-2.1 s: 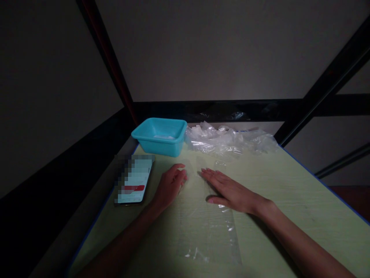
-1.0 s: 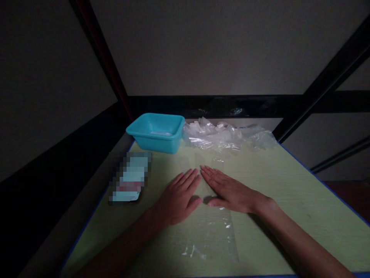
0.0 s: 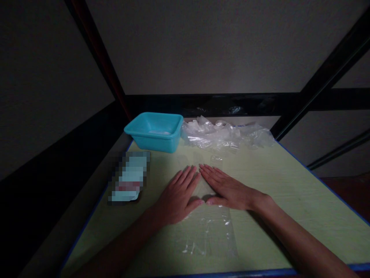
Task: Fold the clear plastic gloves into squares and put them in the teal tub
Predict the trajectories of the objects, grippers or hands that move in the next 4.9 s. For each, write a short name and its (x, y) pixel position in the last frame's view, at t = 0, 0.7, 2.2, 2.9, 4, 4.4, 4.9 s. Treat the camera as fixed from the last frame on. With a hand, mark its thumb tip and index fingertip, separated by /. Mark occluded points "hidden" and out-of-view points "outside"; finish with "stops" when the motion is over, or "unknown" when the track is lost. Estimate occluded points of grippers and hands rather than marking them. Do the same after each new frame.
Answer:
clear plastic glove: (205, 208) (203, 208) (203, 205) (204, 204) (203, 174) (202, 172) (200, 172)
left hand: (202, 200)/(201, 175) (179, 169)/(185, 177) (185, 175)/(186, 184) (185, 175)/(186, 183) (190, 177)/(186, 168) (188, 174)/(184, 166) (187, 172)/(183, 164)
right hand: (206, 205)/(199, 171) (219, 226)/(213, 218) (251, 267)/(242, 271) (245, 244)/(241, 252) (218, 159)/(221, 161) (216, 170)/(217, 159) (219, 187)/(214, 160)

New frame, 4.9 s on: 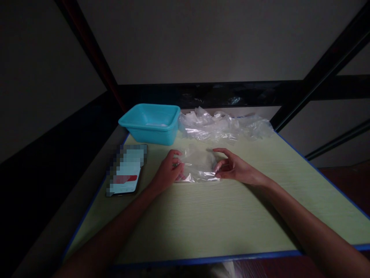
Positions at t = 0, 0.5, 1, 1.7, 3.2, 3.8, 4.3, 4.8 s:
clear plastic glove: (198, 164) (197, 165) (198, 164) (197, 163) (197, 163) (197, 164) (197, 163) (198, 174)
left hand: (184, 165)/(181, 157) (179, 180)/(178, 156) (179, 179)/(179, 158) (179, 181)/(178, 156) (173, 177)/(178, 157) (173, 178)/(179, 163) (174, 177)/(180, 165) (165, 160)/(165, 156)
right hand: (216, 178)/(212, 152) (215, 176)/(211, 151) (216, 175)/(212, 151) (218, 172)/(216, 149) (220, 173)/(214, 156) (223, 179)/(225, 185) (224, 175)/(224, 182) (203, 221)/(206, 228)

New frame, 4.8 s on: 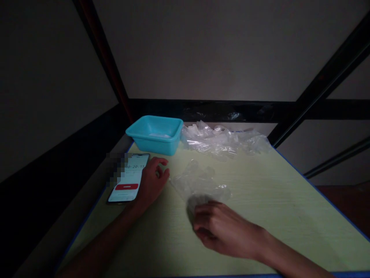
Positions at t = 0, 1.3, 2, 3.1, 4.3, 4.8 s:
left hand: (166, 169)/(167, 166) (183, 227)/(196, 211) (184, 227)/(196, 210) (189, 253)/(206, 221) stops
right hand: (202, 235)/(204, 242) (209, 178)/(211, 178) (212, 175)/(212, 176) (212, 263)/(203, 208) (228, 191)/(227, 197) (228, 191)/(230, 196)

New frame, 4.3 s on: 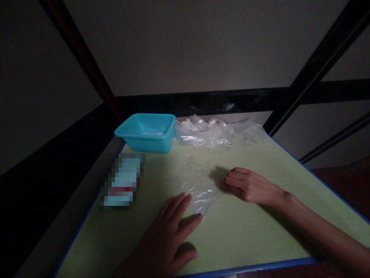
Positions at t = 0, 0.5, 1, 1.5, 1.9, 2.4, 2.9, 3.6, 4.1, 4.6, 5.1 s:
left hand: (189, 250)/(203, 218) (189, 252)/(203, 219) (188, 249)/(203, 219) (188, 247)/(203, 219) (188, 249)/(203, 219) (182, 212)/(178, 194) (182, 210)/(178, 195) (182, 209)/(176, 187) (181, 208)/(176, 186) (177, 173)/(178, 162) (207, 189)/(197, 168)
right hand: (224, 186)/(224, 191) (224, 186)/(227, 190) (227, 190)/(215, 186) (214, 243)/(205, 194) (221, 210)/(216, 174) (165, 203)/(166, 171) (168, 204)/(171, 174) (186, 184)/(187, 162) (199, 174)/(198, 156) (205, 171)/(203, 152) (205, 173)/(203, 153)

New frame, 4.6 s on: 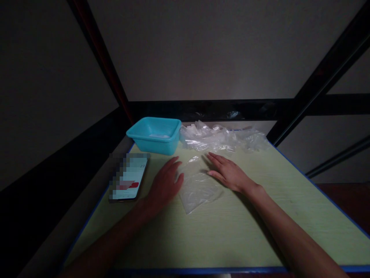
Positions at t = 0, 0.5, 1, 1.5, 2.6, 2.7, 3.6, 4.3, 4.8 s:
clear plastic glove: (198, 184) (199, 182) (198, 182) (194, 181) (190, 183) (189, 184) (191, 182) (189, 182) (186, 182)
left hand: (181, 173)/(182, 163) (208, 191)/(200, 170) (206, 194)/(201, 172) (197, 194)/(197, 171) (182, 178)/(178, 164) (181, 178)/(177, 164) (185, 181)/(176, 165) (166, 167)/(173, 163) (172, 168)/(176, 172)
right hand: (207, 173)/(206, 156) (207, 175)/(206, 156) (208, 175)/(206, 157) (208, 174)/(207, 158) (182, 173)/(181, 160) (178, 174)/(176, 162) (193, 172)/(195, 157) (200, 178)/(195, 166) (194, 205)/(192, 205)

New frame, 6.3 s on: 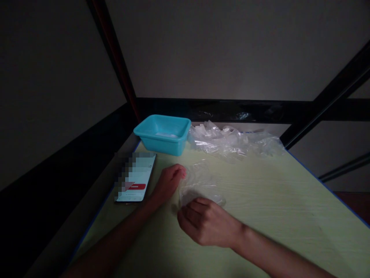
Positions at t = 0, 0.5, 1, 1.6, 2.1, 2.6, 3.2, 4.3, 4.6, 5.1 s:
clear plastic glove: (199, 186) (198, 183) (201, 182) (200, 178) (208, 179) (212, 193) (210, 190) (208, 205) (204, 196) (200, 191)
left hand: (182, 171)/(186, 176) (179, 178)/(190, 176) (189, 189)/(194, 188) (191, 185)/(194, 185) (181, 166)/(182, 166) (179, 173)/(178, 173) (188, 167)/(179, 170) (193, 183)/(190, 183) (188, 177)/(185, 179) (182, 171)/(180, 177)
right hand: (182, 219)/(179, 217) (189, 212)/(181, 210) (207, 188)/(203, 188) (209, 183)/(208, 191) (231, 169)/(231, 175) (241, 169)/(244, 175) (227, 163)/(230, 171) (215, 180)/(223, 184) (215, 174)/(220, 178) (217, 170)/(218, 176)

